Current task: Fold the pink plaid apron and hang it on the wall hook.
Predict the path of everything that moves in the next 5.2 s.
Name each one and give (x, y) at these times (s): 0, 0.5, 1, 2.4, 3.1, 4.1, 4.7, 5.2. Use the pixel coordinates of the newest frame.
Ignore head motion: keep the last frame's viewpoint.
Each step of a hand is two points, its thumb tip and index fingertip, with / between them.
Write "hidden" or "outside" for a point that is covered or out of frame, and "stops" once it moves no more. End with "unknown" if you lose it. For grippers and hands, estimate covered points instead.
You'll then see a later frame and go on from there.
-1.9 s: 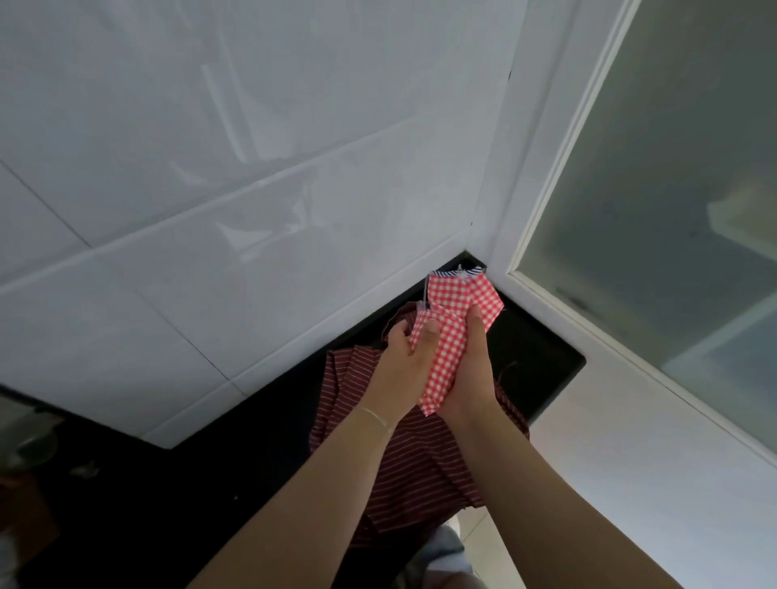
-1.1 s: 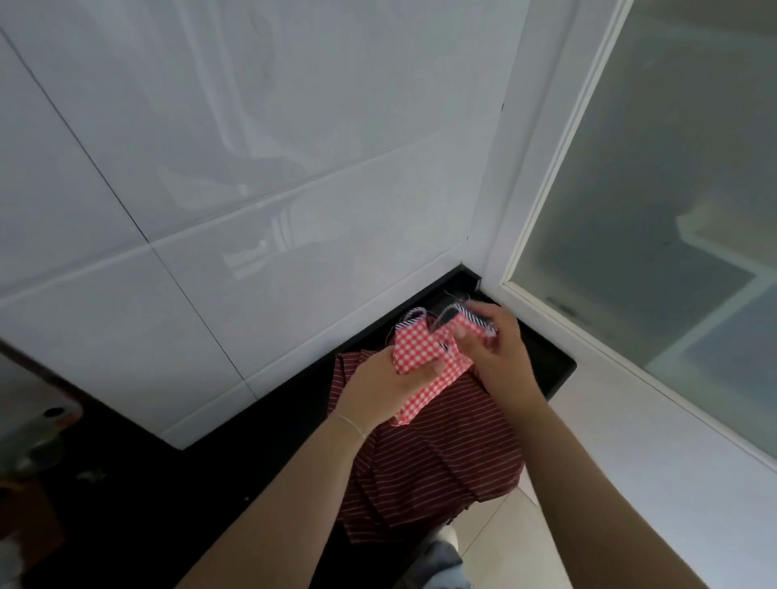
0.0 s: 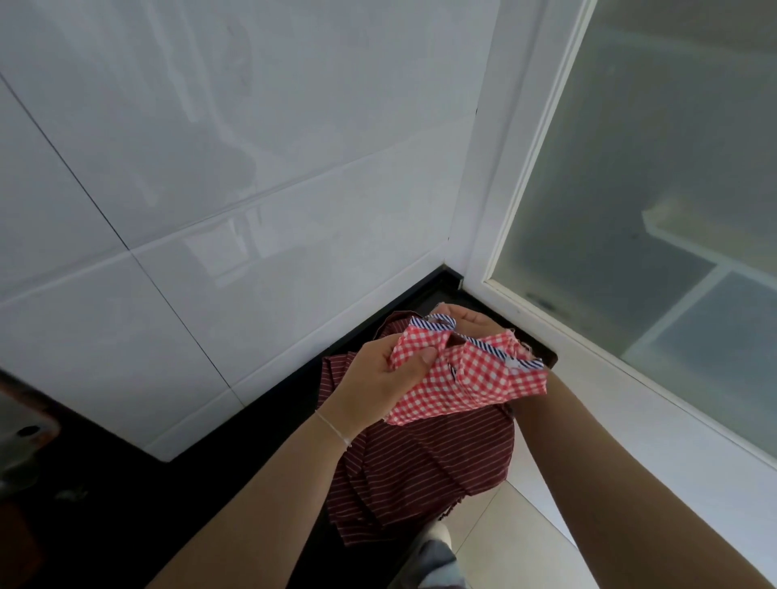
pink plaid apron: (459, 373) (449, 353) (439, 369) (394, 343) (403, 312) (443, 389) (430, 389) (376, 314)
left hand: (444, 353)/(438, 363) (423, 324)/(436, 321) (434, 353)/(421, 345) (381, 324)/(397, 347) (389, 294)/(412, 321) (426, 358)/(440, 361) (414, 348)/(432, 349) (362, 326)/(392, 325)
right hand: (429, 313)/(422, 325) (454, 327)/(439, 335) (434, 295)/(430, 333) (418, 281)/(419, 292) (417, 334)/(409, 339) (406, 282)/(407, 287) (404, 354)/(433, 357) (411, 336)/(392, 357)

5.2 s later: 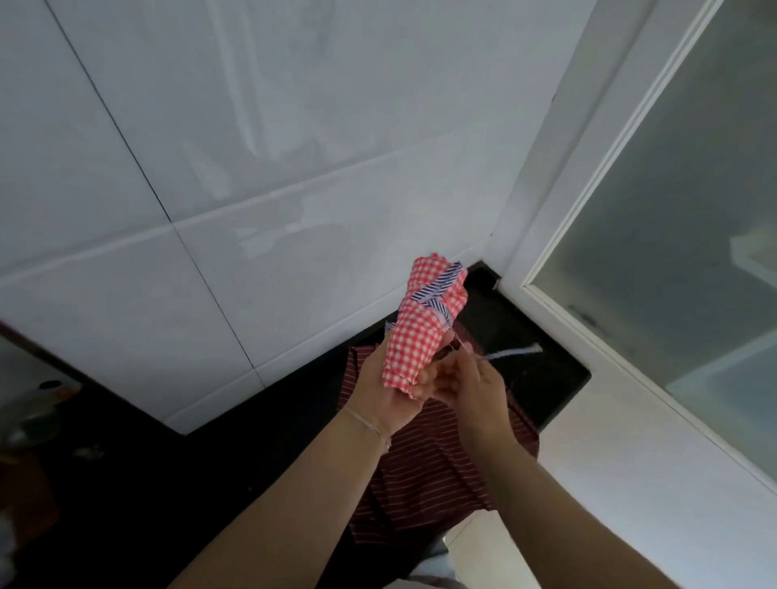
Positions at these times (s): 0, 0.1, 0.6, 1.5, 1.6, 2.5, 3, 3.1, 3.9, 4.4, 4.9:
pink plaid apron: (422, 318) (409, 331) (423, 413) (398, 463) (397, 464) (390, 473) (388, 454) (388, 455) (381, 448) (384, 446) (389, 450)
left hand: (406, 331)/(441, 334) (400, 343)/(427, 342) (414, 386)/(427, 413) (400, 419)/(411, 425) (398, 418)/(411, 424) (402, 440)/(402, 434) (394, 419)/(392, 432) (391, 421)/(388, 434) (392, 417)/(380, 435) (393, 424)/(379, 441) (402, 427)/(379, 434)
right hand: (457, 347)/(433, 367) (456, 353)/(439, 370) (423, 398)/(421, 386) (415, 464)/(408, 458) (416, 460)/(403, 452) (389, 426)/(385, 423) (398, 424)/(380, 398) (396, 423)/(382, 404) (404, 414)/(398, 410) (408, 450)/(412, 445) (409, 476)/(408, 472)

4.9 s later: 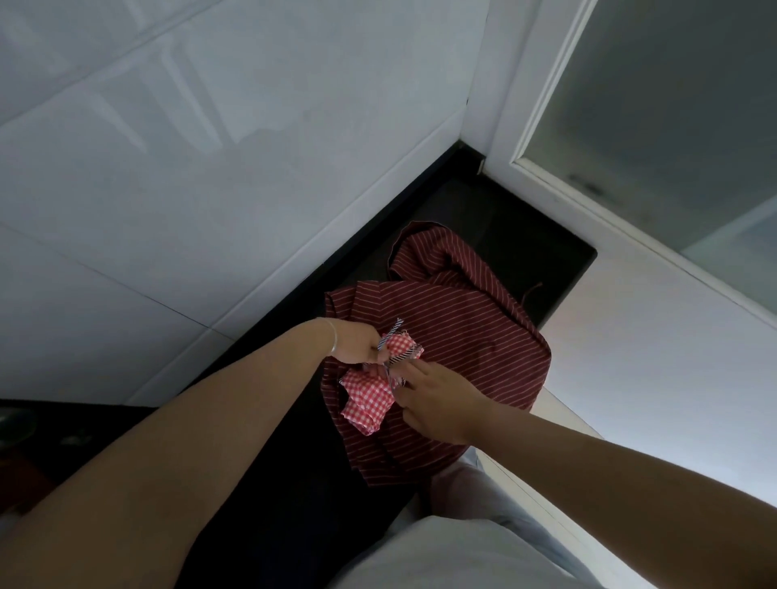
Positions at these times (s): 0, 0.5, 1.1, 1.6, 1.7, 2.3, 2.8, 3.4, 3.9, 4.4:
left hand: (391, 354)/(368, 366) (376, 372)/(373, 368) (385, 382)/(375, 362) (382, 370)/(375, 366) (380, 369)/(374, 364) (373, 359)/(378, 361) (390, 360)/(391, 365) (407, 360)/(409, 359) (404, 365)/(405, 365) (402, 365)/(406, 366)
right hand: (404, 405)/(404, 398) (394, 365)/(394, 368) (393, 363)/(386, 359) (390, 382)/(387, 374) (383, 353)/(382, 357) (399, 365)/(414, 382) (394, 370)/(400, 364) (419, 340)/(408, 340) (416, 349)/(399, 305) (409, 358)/(409, 352)

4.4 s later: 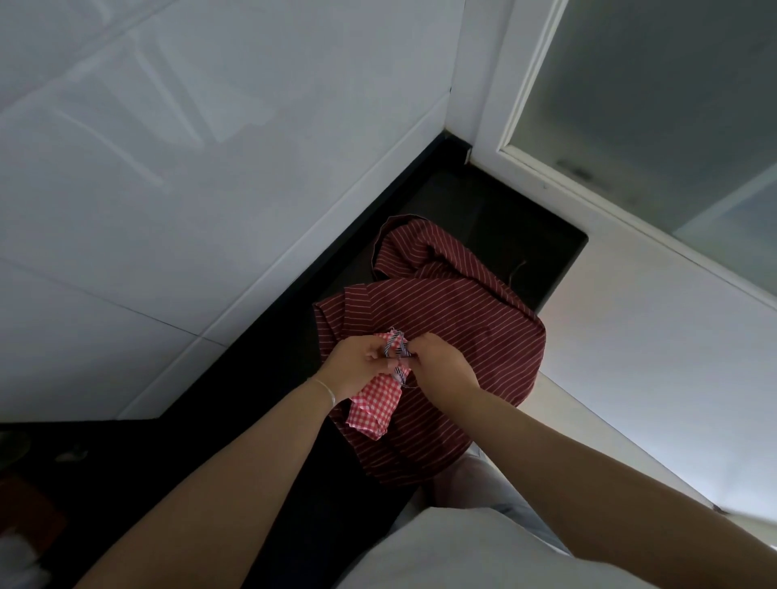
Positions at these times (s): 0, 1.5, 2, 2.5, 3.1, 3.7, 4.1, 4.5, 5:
pink plaid apron: (382, 385) (386, 384) (384, 385) (385, 384) (437, 259) outside outside hidden hidden
left hand: (398, 362)/(401, 363) (382, 366)/(384, 359) (368, 358)/(372, 356) (369, 362)/(367, 374) (423, 248)/(421, 238) outside outside unknown
right hand: (404, 354)/(404, 349) (399, 361)/(407, 369) (389, 380)/(396, 378) (380, 363)/(410, 365) (451, 243)/(419, 251) outside unknown

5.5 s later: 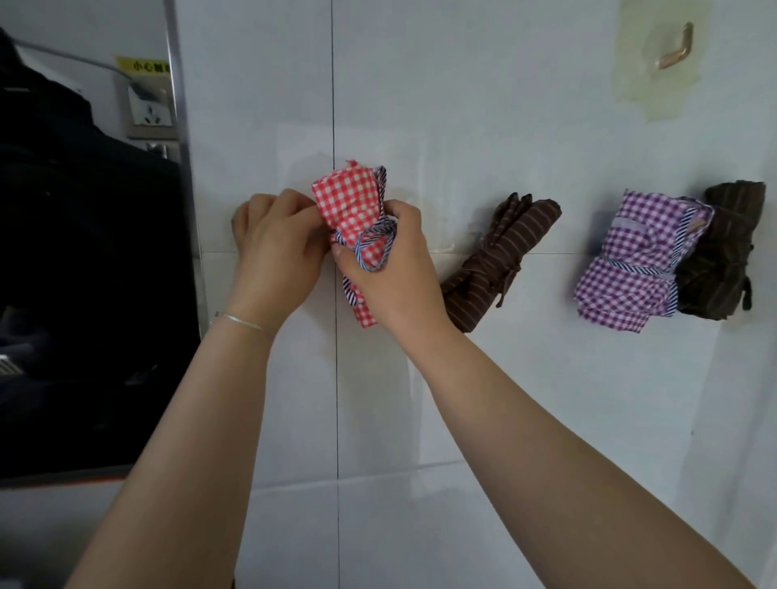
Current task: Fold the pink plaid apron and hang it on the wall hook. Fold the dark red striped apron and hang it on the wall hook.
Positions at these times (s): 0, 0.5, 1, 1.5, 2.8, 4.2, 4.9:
pink plaid apron: (357, 237) (346, 255) (355, 296) stops
left hand: (317, 228)/(322, 228) (310, 270)/(318, 254) (447, 481)/(450, 463) outside outside (567, 482)/(567, 499) (613, 504)/(624, 510)
right hand: (330, 243)/(376, 207) (315, 294)/(370, 227) (474, 468)/(467, 443) outside outside (758, 571)/outside (712, 533)/(715, 496)

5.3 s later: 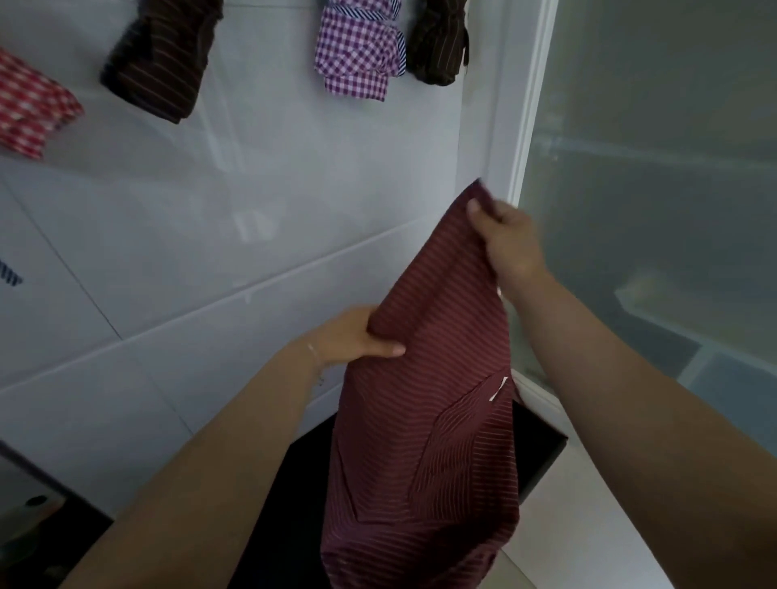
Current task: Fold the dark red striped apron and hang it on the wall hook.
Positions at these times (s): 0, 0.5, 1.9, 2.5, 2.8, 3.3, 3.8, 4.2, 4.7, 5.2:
dark red striped apron: (425, 413) (434, 416) (422, 395) (430, 422) (441, 382) (448, 351) (444, 361) (436, 363) (434, 360) (473, 350)
left hand: (410, 345)/(414, 317) (301, 378)/(298, 368) (395, 261)/(410, 265) (411, 263)/(417, 270) (418, 233)/(441, 243) (358, 164)/(420, 210) (389, 233)/(383, 239) (417, 239)/(427, 242) (432, 230)/(435, 219) (395, 301)/(383, 282)
right hand: (462, 210)/(456, 220) (528, 206)/(513, 213) (441, 254)/(440, 262) (429, 267)/(419, 277) (455, 239)/(440, 248) (435, 216)/(441, 218) (428, 270)/(430, 270) (426, 239)/(433, 236) (435, 229)/(433, 224) (553, 191)/(546, 195)

